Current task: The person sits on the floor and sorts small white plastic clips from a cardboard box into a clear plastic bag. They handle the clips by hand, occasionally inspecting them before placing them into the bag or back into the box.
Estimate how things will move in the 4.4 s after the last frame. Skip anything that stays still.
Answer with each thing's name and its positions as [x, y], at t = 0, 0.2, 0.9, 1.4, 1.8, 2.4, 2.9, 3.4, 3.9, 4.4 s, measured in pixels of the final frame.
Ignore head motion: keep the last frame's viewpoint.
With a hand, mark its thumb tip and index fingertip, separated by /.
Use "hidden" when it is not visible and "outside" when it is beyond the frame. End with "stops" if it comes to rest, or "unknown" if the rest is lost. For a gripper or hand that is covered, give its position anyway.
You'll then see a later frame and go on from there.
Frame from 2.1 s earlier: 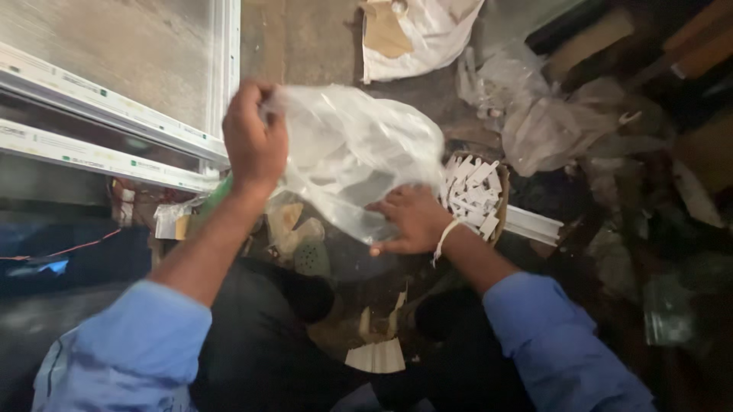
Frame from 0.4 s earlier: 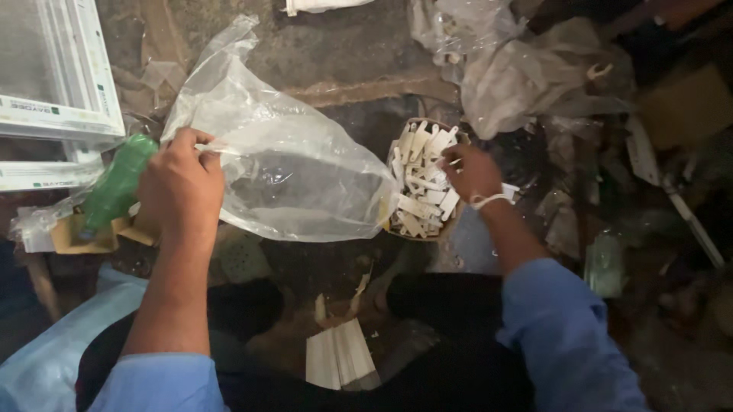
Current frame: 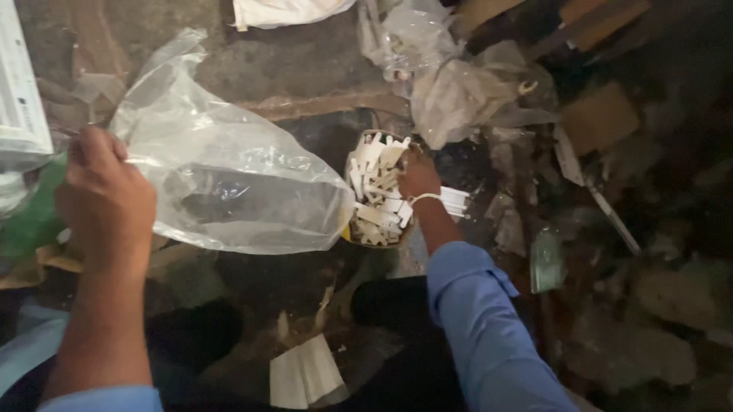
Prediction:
clear plastic bag: [235, 177] [244, 169] [242, 169] [247, 166] [236, 177] [262, 174] [260, 175] [256, 180] [268, 182] [266, 199]
small bunch of white plastic clips: hidden hidden hidden hidden [388, 137] [411, 129] [419, 124] [346, 166] [246, 180] hidden
left hand: [119, 155]/[124, 156] [152, 172]/[177, 171] [137, 156]/[150, 136] [149, 153]/[162, 135] [137, 163]/[150, 144] [205, 164]/[214, 128] [199, 182]/[210, 142] [220, 186]/[234, 148] [219, 183]/[232, 130] [244, 180]/[250, 183]
right hand: [394, 165]/[402, 134] [393, 173]/[402, 151] [404, 153]/[411, 143] [400, 146]/[410, 138] [383, 138]/[397, 139] [410, 130]/[417, 133] [425, 139]/[440, 129] [363, 177]/[363, 175] [328, 201]/[329, 183] [302, 191]/[302, 172]

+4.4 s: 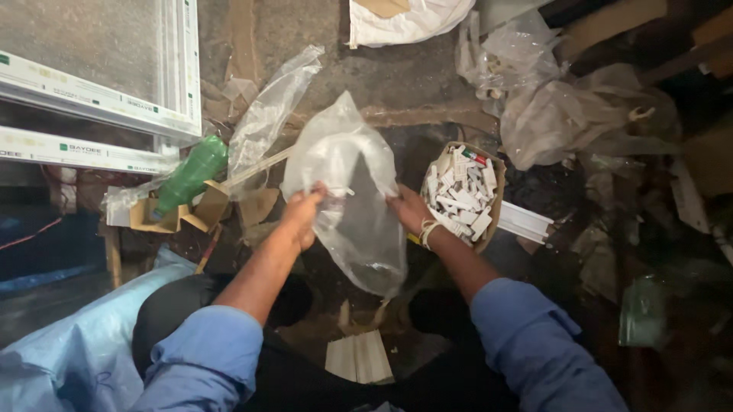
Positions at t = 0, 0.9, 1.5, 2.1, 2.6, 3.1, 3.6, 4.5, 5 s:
clear plastic bag: [346, 195] [360, 147] [357, 114] [368, 160] [322, 179] [361, 202] [338, 182] [355, 188] [358, 211]
left hand: [331, 174]/[335, 178] [255, 115]/[265, 99] [289, 132]/[308, 121] [273, 149]/[273, 136] [263, 121]/[285, 127] [318, 142]/[274, 128] [307, 181]/[289, 166] [365, 232]/[363, 226] [350, 252]/[344, 232]
right hand: [378, 191]/[381, 175] [460, 162]/[449, 145] [463, 176]/[426, 173] [460, 149]/[427, 138] [402, 186]/[426, 136] [413, 166]/[391, 169] [412, 178]/[421, 162] [370, 254]/[369, 233] [358, 211]/[359, 191]

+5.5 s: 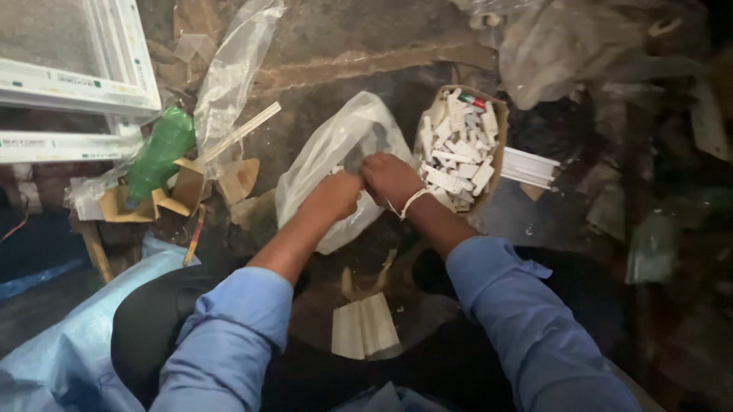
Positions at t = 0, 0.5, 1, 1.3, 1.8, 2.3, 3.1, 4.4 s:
white plastic clip: hidden hidden hidden [346, 146] [294, 129] [302, 159] hidden [303, 153]
pair of white plastic clips: hidden hidden hidden hidden hidden [464, 112] [328, 180] [328, 180]
left hand: [358, 195]/[362, 189] [341, 143]/[332, 137] [355, 131]/[345, 125] [368, 149]/[368, 144] [315, 139]/[296, 123] [303, 174]/[300, 160] [308, 178]/[311, 157] [314, 173]/[298, 148]
right hand: [364, 180]/[363, 172] [464, 144]/[479, 104] [456, 142]/[462, 130] [415, 115]/[415, 117] [448, 125]/[467, 109] [462, 129]/[453, 123] [463, 139]/[475, 131] [407, 175]/[407, 165]

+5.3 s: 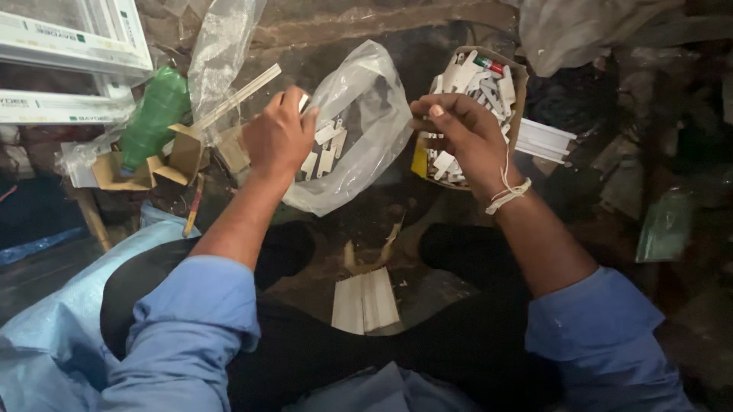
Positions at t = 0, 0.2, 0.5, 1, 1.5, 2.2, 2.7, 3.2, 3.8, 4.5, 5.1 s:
white plastic clip: [304, 103] [334, 128] [335, 129] hidden hidden hidden hidden hidden hidden hidden hidden
thin stack of white plastic clips: hidden hidden hidden hidden [418, 140] [352, 134] [349, 138] [365, 170] [352, 149] hidden hidden
white plastic clip: hidden hidden hidden hidden hidden hidden [451, 151] [431, 178] hidden hidden hidden
left hand: [319, 119]/[304, 107] [346, 133]/[333, 117] [343, 136]/[329, 106] [358, 101]/[345, 82] [405, 134]/[398, 105] [367, 96]/[376, 110] [365, 98]/[378, 109] [375, 149]/[382, 142] [375, 160]/[359, 138] [383, 130]/[366, 104] [371, 151]/[366, 131]
right hand: [437, 109]/[422, 104] [443, 104]/[428, 100] [507, 75]/[499, 71] [447, 147]/[475, 116] [433, 136]/[433, 109] [456, 150]/[486, 137] [456, 133]/[470, 127] [416, 149]/[421, 139] [484, 85]/[502, 71] [452, 164]/[452, 151] [478, 84]/[481, 74]

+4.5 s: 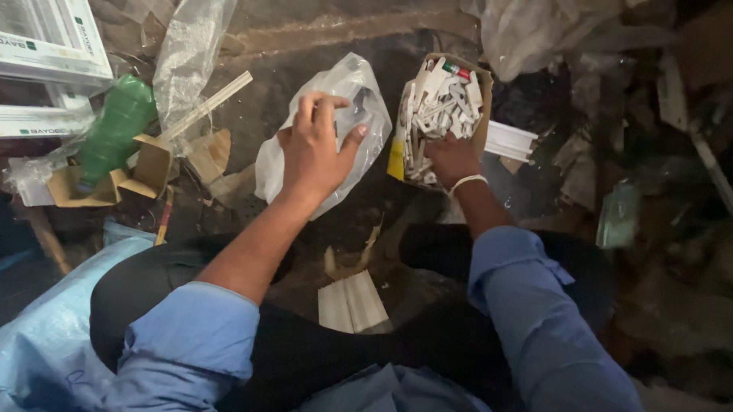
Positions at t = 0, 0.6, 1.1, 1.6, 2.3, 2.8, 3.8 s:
clear plastic bag: [326, 132] [326, 132] [326, 132] [332, 126] [321, 129] [314, 117] [309, 115]
left hand: [361, 132]/[343, 107] [349, 153]/[344, 133] [353, 155]/[330, 98] [343, 166]/[341, 147] [291, 172]/[272, 134] [255, 136]/[255, 134] [297, 115]/[280, 104]
right hand: [426, 164]/[426, 152] [448, 86]/[450, 78] [410, 155]/[415, 148] [415, 147]/[425, 140] [325, 154]/[333, 148] [369, 160]/[371, 151] [446, 84]/[451, 74]

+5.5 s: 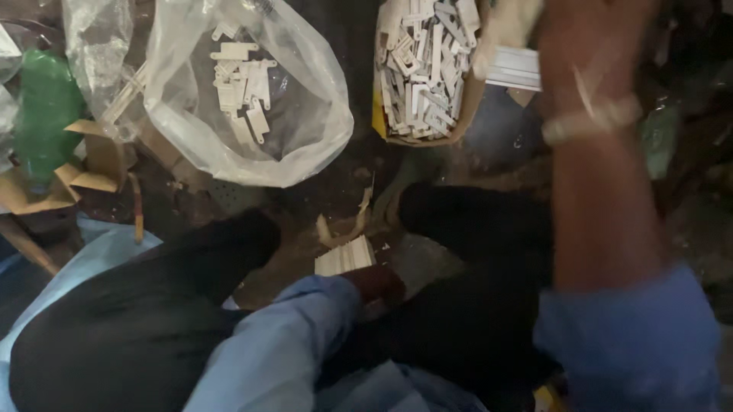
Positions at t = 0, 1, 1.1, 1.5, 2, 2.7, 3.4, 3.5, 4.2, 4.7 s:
thick stack of white plastic clips: [506, 29] [556, 85] [552, 80] [529, 69] [416, 59] [319, 115] [259, 82] [247, 69] hidden hidden
white PVC frame stool: [345, 259] [347, 312] [348, 313] [357, 325] [347, 309] stops
left hand: [423, 303]/[407, 295] [369, 340]/[354, 334] [369, 339]/[354, 333] [354, 339]/[340, 333] [345, 141]/[369, 137] [281, 52]/[348, 61] [275, 64]/[258, 50] [267, 63]/[231, 34] [259, 32]/[216, 4] [334, 87]/[311, 67]
right hand: [552, 23]/outside [538, 81]/[564, 73] [538, 89]/[565, 81] [510, 85]/[546, 50] [405, 63]/[421, 21] [369, 67]/[370, 37] outside outside [397, 17]/outside outside

